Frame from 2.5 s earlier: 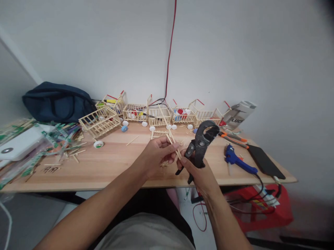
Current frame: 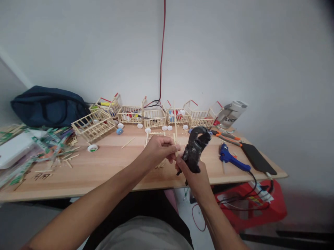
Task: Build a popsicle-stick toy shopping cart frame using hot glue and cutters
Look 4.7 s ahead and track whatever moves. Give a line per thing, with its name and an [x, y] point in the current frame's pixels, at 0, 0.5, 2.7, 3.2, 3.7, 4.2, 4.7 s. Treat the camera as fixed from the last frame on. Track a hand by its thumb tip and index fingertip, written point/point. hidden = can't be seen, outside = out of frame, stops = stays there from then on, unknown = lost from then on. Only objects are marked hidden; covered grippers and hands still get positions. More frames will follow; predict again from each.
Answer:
black ratchet cutter: [194, 149] [191, 149] [182, 146] [178, 145] [176, 143] [186, 129] [181, 135]
bunch of thin wooden sticks: [176, 136] [179, 137] hidden [179, 135] [174, 131] [146, 126] [139, 132]
right hand: [177, 157]/[178, 167] [176, 158]/[178, 169] [182, 151]/[182, 168] [178, 151]/[177, 166] [177, 148]/[177, 163] [187, 137]/[186, 136] [188, 142]/[187, 140]

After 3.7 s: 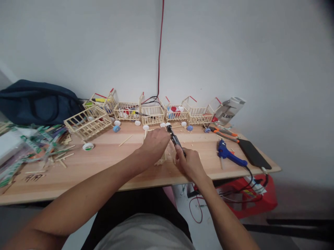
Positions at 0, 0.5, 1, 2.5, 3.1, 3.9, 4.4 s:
black ratchet cutter: [175, 140] [185, 126] [180, 132] [167, 124] [192, 131] [203, 135] [209, 138]
bunch of thin wooden sticks: [173, 128] [144, 123] [137, 130] [123, 132] [158, 148] hidden hidden
unfinished stick cart frame without wheels: [156, 146] [156, 146] [156, 146] [143, 139] [159, 146] [171, 134] [179, 133]
cut wooden stick piece: hidden hidden hidden [160, 137] [182, 139] [190, 137] [196, 139]
left hand: [162, 138]/[164, 142] [149, 121]/[149, 125] [143, 124]/[142, 129] [126, 129]/[128, 136] [148, 162]/[154, 167] [156, 149]/[163, 156] [161, 149]/[169, 149]
right hand: [176, 146]/[176, 161] [185, 134]/[185, 133] [187, 139]/[185, 137] [157, 132]/[159, 135] [180, 138]/[177, 141] [189, 138]/[187, 138] [195, 140]/[193, 140]

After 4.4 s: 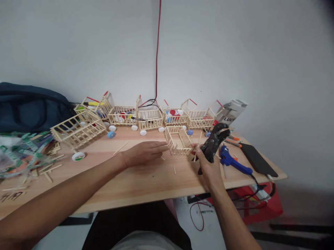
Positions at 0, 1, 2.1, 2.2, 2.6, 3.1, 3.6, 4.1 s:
black ratchet cutter: [212, 145] [225, 141] [148, 135] [148, 135] [146, 138] stops
cut wooden stick piece: [198, 147] [207, 142] [136, 145] [136, 144] [135, 142] [137, 138] hidden hidden
left hand: [159, 157]/[169, 157] [161, 145]/[161, 150] [136, 135]/[133, 140] [134, 134]/[133, 139] [133, 132]/[132, 139] [137, 137]/[136, 142] [137, 135]/[134, 142] [137, 137]/[133, 142]
right hand: [197, 147]/[194, 147] [205, 144]/[204, 146] [139, 145]/[143, 151] [139, 145]/[142, 151] [135, 150]/[141, 155] [137, 148]/[143, 153] [135, 152]/[141, 152] [136, 151]/[141, 151]

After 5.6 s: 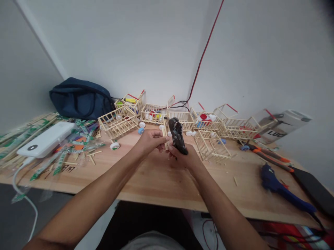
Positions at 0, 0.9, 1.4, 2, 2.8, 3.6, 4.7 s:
black ratchet cutter: [177, 137] [185, 136] [179, 139] [183, 141] [183, 141] [193, 147] [184, 153]
bunch of thin wooden sticks: [164, 136] [167, 136] [166, 136] [160, 131] [170, 137] [178, 144] [175, 152]
left hand: [172, 139]/[164, 143] [175, 140]/[167, 142] [176, 139]/[166, 144] [169, 132]/[160, 138] [178, 149]/[174, 150] [158, 140]/[155, 144] [183, 145]/[176, 149]
right hand: [170, 147]/[170, 150] [177, 143]/[174, 149] [170, 147]/[174, 157] [175, 151]/[175, 155] [173, 150]/[175, 157] [181, 156]/[182, 163] [175, 165]/[176, 165]

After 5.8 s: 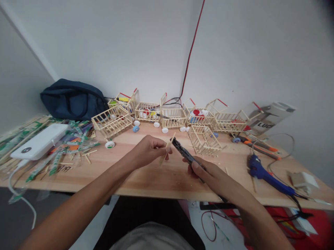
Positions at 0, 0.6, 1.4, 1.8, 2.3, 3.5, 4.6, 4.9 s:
bunch of thin wooden sticks: [167, 149] [169, 162] [172, 162] [171, 164] [172, 164] [168, 156] [167, 155] [167, 154]
left hand: [173, 150]/[170, 158] [180, 158]/[180, 161] [181, 158]/[182, 160] [182, 159]/[183, 161] [184, 158]/[184, 161] [180, 153]/[176, 158] [179, 152]/[171, 159] [178, 150]/[177, 155]
right hand: [191, 163]/[187, 169] [191, 166]/[190, 177] [193, 165]/[191, 175] [194, 165]/[198, 180] [196, 166]/[199, 179] [188, 159]/[195, 173] [184, 158]/[190, 169] [186, 158]/[191, 169]

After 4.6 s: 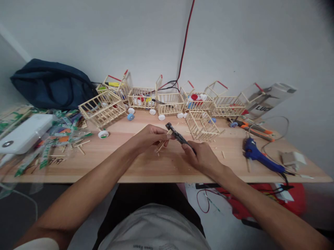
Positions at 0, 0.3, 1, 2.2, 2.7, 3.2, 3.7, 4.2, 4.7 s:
black ratchet cutter: [179, 137] [180, 136] [183, 138] [172, 128] [226, 135] [246, 138] [259, 139] [219, 141] [189, 134]
bunch of thin wooden sticks: [163, 142] [163, 141] [164, 142] [158, 124] [152, 125] [157, 129] [155, 130] [151, 132] [146, 134]
left hand: [176, 138]/[168, 146] [175, 136]/[174, 142] [176, 135]/[175, 140] [161, 119]/[163, 118] [160, 116]/[157, 120] [158, 130]/[158, 134] [153, 132]/[155, 129] [168, 138]/[170, 128] [128, 136]/[126, 148]
right hand: [181, 145]/[188, 155] [184, 144]/[188, 154] [188, 142]/[187, 157] [163, 137]/[165, 145] [206, 146]/[210, 160] unknown

